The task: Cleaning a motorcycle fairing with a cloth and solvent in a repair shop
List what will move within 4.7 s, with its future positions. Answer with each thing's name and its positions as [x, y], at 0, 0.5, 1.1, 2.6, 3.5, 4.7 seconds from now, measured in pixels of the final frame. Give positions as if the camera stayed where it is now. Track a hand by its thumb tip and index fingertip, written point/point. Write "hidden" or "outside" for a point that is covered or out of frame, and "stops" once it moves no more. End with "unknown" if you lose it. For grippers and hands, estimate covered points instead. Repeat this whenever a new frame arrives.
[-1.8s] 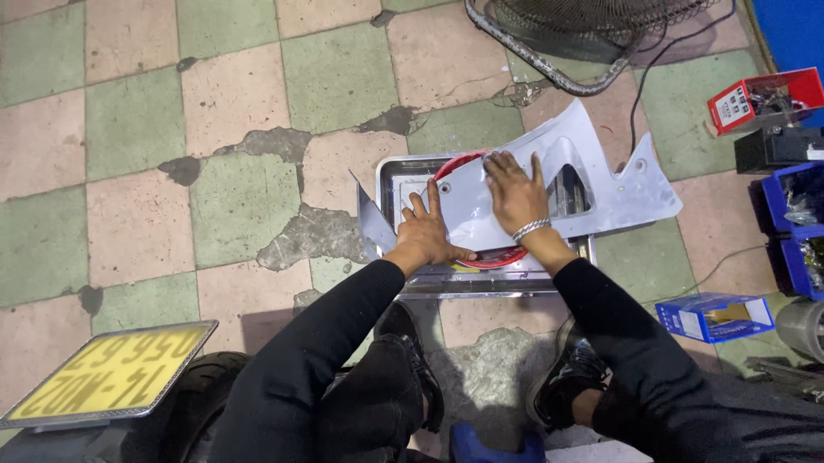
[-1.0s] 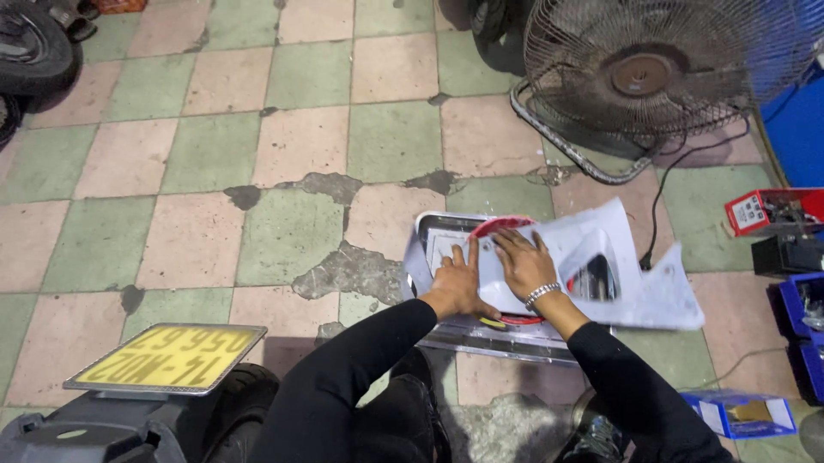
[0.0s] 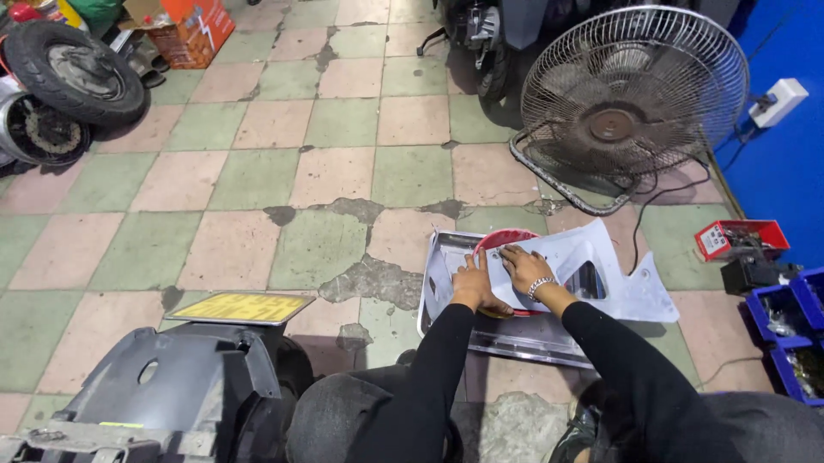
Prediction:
light gray motorcycle fairing: [556, 270] [556, 258] [562, 238] [554, 235] stops
small dark gray sandpaper piece: [510, 258] [514, 251] [520, 239] hidden [539, 224] hidden
left hand: [500, 306]/[482, 249] [528, 305]/[485, 246] [540, 294]/[483, 244] stops
right hand: [504, 258]/[497, 249] [514, 258]/[505, 247] [516, 249]/[508, 240] [516, 259]/[504, 245] [530, 233]/[528, 224] [514, 253]/[503, 242]

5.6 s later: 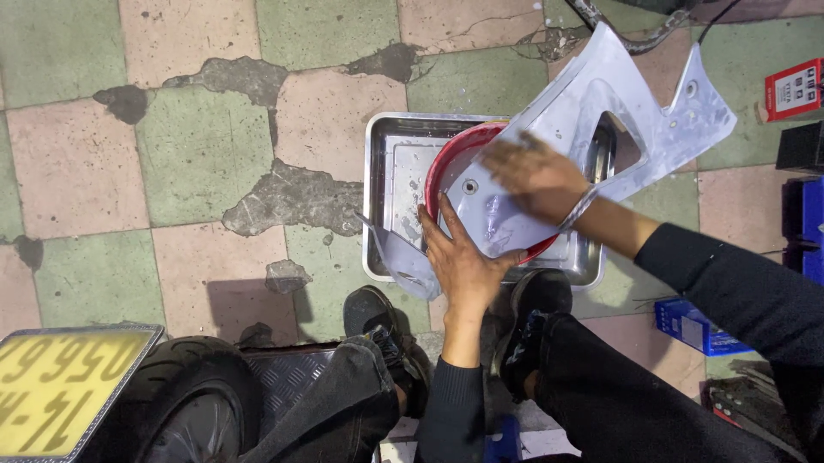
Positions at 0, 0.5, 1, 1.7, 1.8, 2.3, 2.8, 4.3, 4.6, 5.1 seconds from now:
right hand: [494, 182]/[474, 163] [519, 167]/[505, 134] [527, 163]/[513, 132] [490, 226]/[467, 206] [511, 183]/[492, 166] [521, 176]/[503, 148] [528, 158]/[515, 130] [502, 222]/[482, 204] [531, 175]/[513, 146] [538, 161]/[519, 131]

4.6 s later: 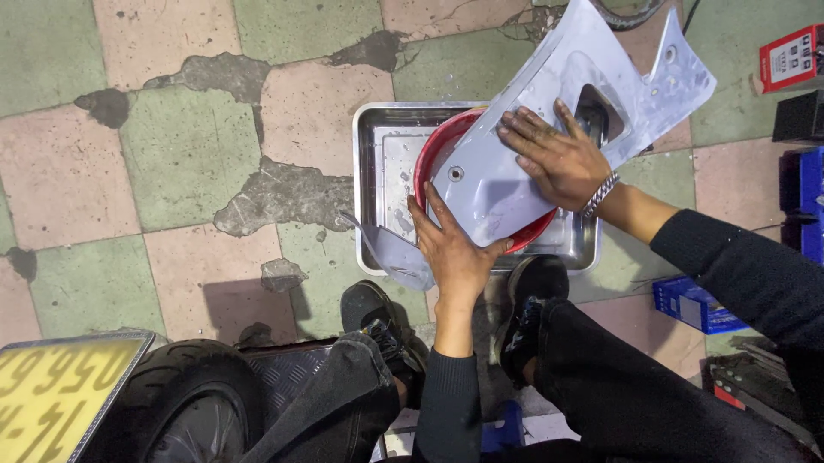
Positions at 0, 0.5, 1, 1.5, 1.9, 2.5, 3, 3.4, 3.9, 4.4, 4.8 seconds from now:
small dark gray sandpaper piece: [516, 127] [527, 114] [529, 125] hidden hidden hidden hidden hidden hidden hidden hidden
right hand: [518, 162]/[499, 133] [525, 147]/[505, 117] [527, 160]/[508, 129] [525, 199]/[503, 174] [530, 188]/[513, 160] [515, 215]/[487, 197] [524, 176]/[505, 145] [527, 172]/[506, 144] [519, 191]/[502, 165] [509, 236]/[482, 217] [515, 235]/[483, 207]

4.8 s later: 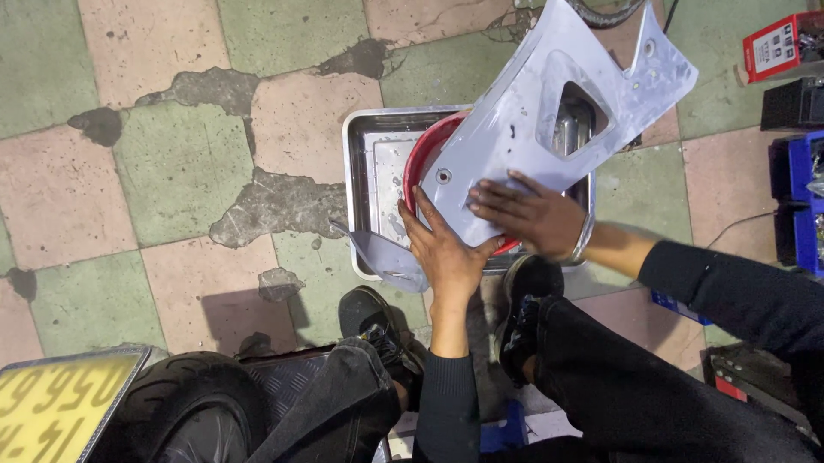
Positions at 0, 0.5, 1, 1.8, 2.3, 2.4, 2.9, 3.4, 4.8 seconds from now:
light gray motorcycle fairing: [525, 135] [527, 135] [535, 136] [539, 149] [547, 172] [546, 169] [548, 181] [536, 198] [521, 200]
small dark gray sandpaper piece: hidden hidden hidden [484, 166] [484, 166] [484, 166] [484, 166] [467, 192] [390, 206]
left hand: [503, 247]/[413, 191] [502, 244]/[415, 190] [504, 247]/[419, 188] [469, 237]/[412, 148] [468, 241]/[416, 145] [468, 244]/[414, 147] [468, 249]/[425, 150] [492, 238]/[479, 190] [431, 225]/[394, 199]
right hand: [505, 238]/[473, 211] [510, 191]/[485, 174] [501, 179]/[483, 149] [566, 148]/[572, 130] [579, 193]/[593, 165] [560, 177]/[582, 149] [522, 204]/[583, 159] [502, 225]/[555, 177] [484, 239]/[544, 168]

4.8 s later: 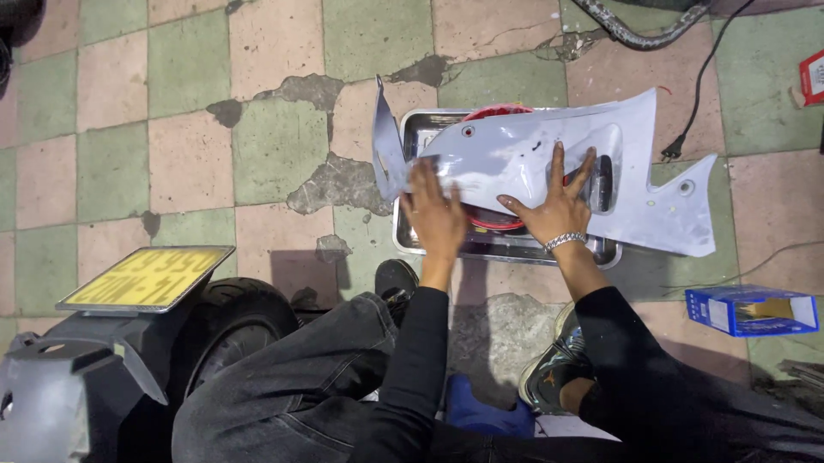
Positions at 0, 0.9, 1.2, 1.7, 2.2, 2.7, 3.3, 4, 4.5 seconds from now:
light gray motorcycle fairing: [534, 167] [532, 163] [532, 164] [530, 161] [518, 135] [522, 126] [518, 125] stops
small dark gray sandpaper piece: [427, 172] [446, 134] [429, 162] [431, 167] [432, 195] [435, 158] [435, 181] stops
left hand: [456, 185]/[428, 159] [479, 149]/[454, 123] [464, 172]/[427, 155] [465, 182]/[429, 160] [479, 208]/[430, 192] [469, 172]/[432, 153] [469, 190]/[433, 171] stops
right hand: [500, 199]/[558, 142] [494, 201]/[542, 141] [496, 200]/[541, 140] [500, 198]/[539, 138] [474, 157]/[527, 126] [477, 157]/[494, 125] [455, 159]/[490, 114] [460, 156]/[489, 113] [463, 154]/[490, 116]

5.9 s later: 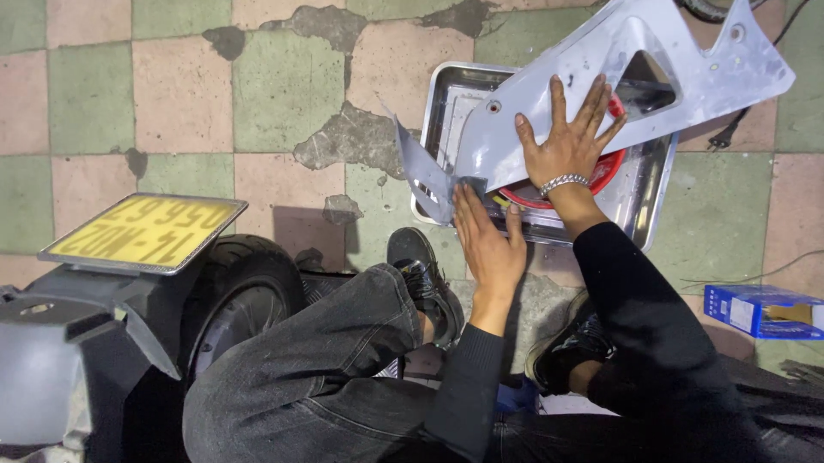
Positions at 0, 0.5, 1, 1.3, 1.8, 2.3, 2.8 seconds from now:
light gray motorcycle fairing: [583, 93] [589, 99] [614, 152] [626, 158] [616, 120] [625, 145] [629, 160]
small dark gray sandpaper piece: [471, 190] [454, 191] [473, 153] [499, 121] [471, 119] [493, 129] [498, 139]
left hand: [512, 206]/[465, 187] [483, 204]/[451, 183] [477, 169]/[475, 142] [503, 144]/[507, 117] [473, 138]/[474, 108] [489, 148]/[496, 119] [494, 162]/[494, 129]
right hand: [518, 115]/[558, 74] [527, 112]/[569, 75] [566, 175]/[635, 142] [594, 180]/[658, 154] [583, 158]/[658, 116] [593, 174]/[659, 141] [603, 183]/[662, 150]

